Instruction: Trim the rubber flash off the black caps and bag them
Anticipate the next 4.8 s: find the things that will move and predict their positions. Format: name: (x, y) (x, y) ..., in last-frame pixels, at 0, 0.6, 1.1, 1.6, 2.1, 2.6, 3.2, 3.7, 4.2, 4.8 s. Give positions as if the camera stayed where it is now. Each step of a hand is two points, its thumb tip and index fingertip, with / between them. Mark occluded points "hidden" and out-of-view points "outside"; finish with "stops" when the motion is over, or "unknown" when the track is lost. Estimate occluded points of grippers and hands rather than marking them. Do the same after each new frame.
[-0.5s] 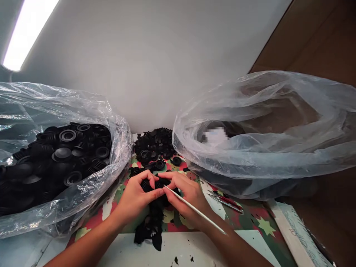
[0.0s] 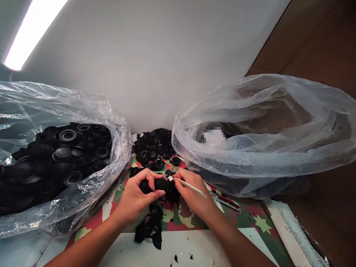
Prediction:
white-handled trimming knife: (188, 186) (205, 179) (197, 193) (194, 205) (189, 208) (201, 181) (192, 206) (188, 184) (188, 197) (186, 212)
strip of black caps joined by flash: (166, 191) (164, 189) (159, 192) (157, 195) (156, 196) (158, 190) (157, 194) (158, 185) (154, 186) (151, 190)
black ribbed rubber cap: hidden hidden hidden hidden hidden hidden (149, 186) (144, 184) (144, 175) (147, 177)
left hand: (164, 189)/(150, 192) (156, 179)/(141, 178) (164, 191)/(157, 185) (162, 189)/(165, 182) (160, 192)/(158, 186) (158, 181)/(157, 173) (159, 188)/(152, 182) (159, 184)/(151, 176) (155, 172)/(152, 165) (158, 182)/(157, 166)
right hand: (177, 177)/(176, 184) (174, 181)/(183, 187) (169, 189)/(175, 197) (168, 187)/(168, 196) (170, 180)/(164, 184) (174, 175)/(179, 183) (166, 185)/(166, 194) (177, 178)/(179, 185) (175, 179)/(169, 181) (152, 176)/(158, 175)

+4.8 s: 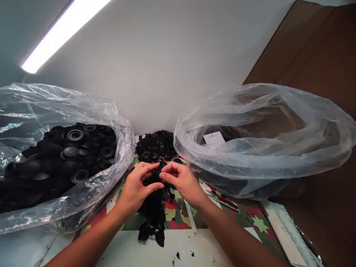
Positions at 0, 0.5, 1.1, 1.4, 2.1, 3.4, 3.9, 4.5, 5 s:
strip of black caps joined by flash: (155, 189) (156, 193) (161, 193) (155, 187) (158, 197) (159, 199) (157, 201) (156, 207) (162, 218)
black ribbed rubber cap: (152, 177) (154, 181) (152, 182) (151, 168) (155, 175) (155, 179) (153, 181) (154, 180) (150, 172)
left hand: (162, 182)/(161, 166) (168, 187)/(158, 181) (166, 187)/(161, 178) (151, 170)/(148, 162) (163, 176)/(151, 174) (163, 185)/(167, 178) (159, 185)/(165, 180) (156, 166)/(154, 174) (149, 166)/(153, 165)
right hand: (157, 175)/(162, 175) (160, 180)/(160, 183) (176, 169)/(177, 174) (183, 175)/(182, 176) (157, 179)/(163, 193) (162, 184)/(162, 191) (160, 184)/(166, 196) (156, 191)/(157, 204) (150, 194)/(147, 200)

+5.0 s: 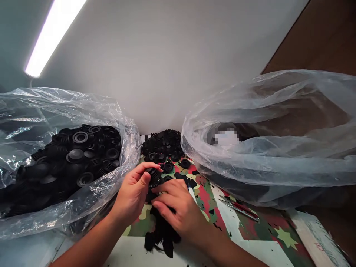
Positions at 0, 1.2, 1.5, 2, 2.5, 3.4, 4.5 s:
strip of black caps joined by flash: (169, 226) (193, 247) stops
black ribbed rubber cap: (154, 177) (165, 186) (164, 186) (163, 189) (162, 188) (166, 182) (165, 187)
left hand: (153, 172)/(158, 168) (165, 182)/(163, 180) (158, 182)/(165, 183) (159, 184)/(169, 189) (157, 183)/(167, 188) (174, 194)/(170, 176) (168, 185)/(170, 184)
right hand: (155, 200)/(153, 206) (170, 183)/(171, 191) (175, 184)/(170, 185) (176, 188)/(174, 195) (175, 200)/(176, 205) (171, 184)/(174, 187) (179, 181)/(172, 190)

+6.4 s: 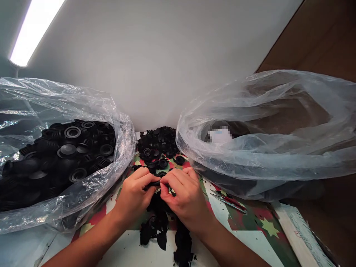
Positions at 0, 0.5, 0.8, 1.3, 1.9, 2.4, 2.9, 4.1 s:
black ribbed rubber cap: (155, 185) (161, 180) (157, 179) (156, 179) (156, 179) (161, 178) (162, 178) (66, 134)
left hand: (151, 181)/(162, 184) (160, 182)/(160, 179) (162, 178)/(160, 179) (158, 175)/(155, 176) (160, 182)/(158, 179) (163, 179)/(160, 174) (164, 181)/(162, 173) (58, 137)/(67, 133)
right hand: (168, 177)/(164, 186) (177, 170)/(173, 172) (166, 180)/(163, 179) (166, 178)/(160, 179) (182, 163)/(181, 169) (167, 176)/(169, 185) (168, 175)/(173, 188) (175, 182)/(170, 186)

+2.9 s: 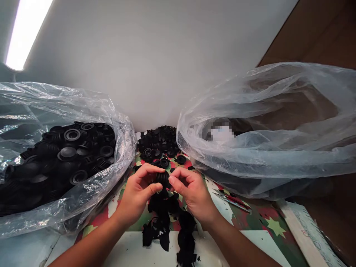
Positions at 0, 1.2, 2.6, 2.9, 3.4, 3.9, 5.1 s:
red-handled metal snips: (233, 201) (233, 201) (233, 201) (233, 201) (233, 201) hidden (182, 195)
black ribbed rubber cap: (162, 179) (65, 137) hidden hidden hidden hidden hidden
black ribbed rubber cap: hidden (168, 188) (162, 191) (161, 193) (161, 197) (165, 196) (167, 195)
left hand: (164, 182)/(162, 174) (58, 140)/(66, 136) (169, 206)/(159, 185) (171, 210)/(161, 187) (166, 210)/(170, 200) (170, 195)/(172, 192) (162, 189)/(165, 191)
right hand: (169, 176)/(174, 189) (176, 182)/(171, 186) (171, 186)/(167, 189) (172, 189)/(168, 192) (172, 190)/(167, 192) (204, 183)/(199, 184) (181, 198)/(169, 182)

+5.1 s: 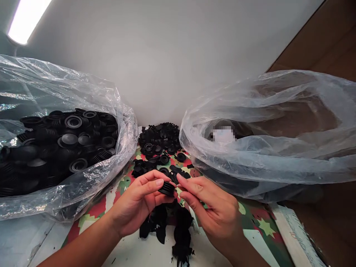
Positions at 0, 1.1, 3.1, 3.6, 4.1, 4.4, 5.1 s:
red-handled metal snips: (184, 190) (178, 196) hidden hidden (225, 218) (223, 212) hidden
black ribbed rubber cap: (167, 189) (168, 191) (63, 157) hidden hidden hidden hidden
black ribbed rubber cap: hidden hidden hidden hidden hidden (159, 177) (166, 170)
left hand: (166, 182)/(169, 184) (167, 183)/(168, 184) (50, 170)/(53, 175) (72, 200)/(90, 212) (143, 202)/(147, 207) (152, 182)/(158, 182) (164, 167)/(160, 171)
right hand: (184, 192)/(175, 176) (180, 188)/(166, 182) unknown

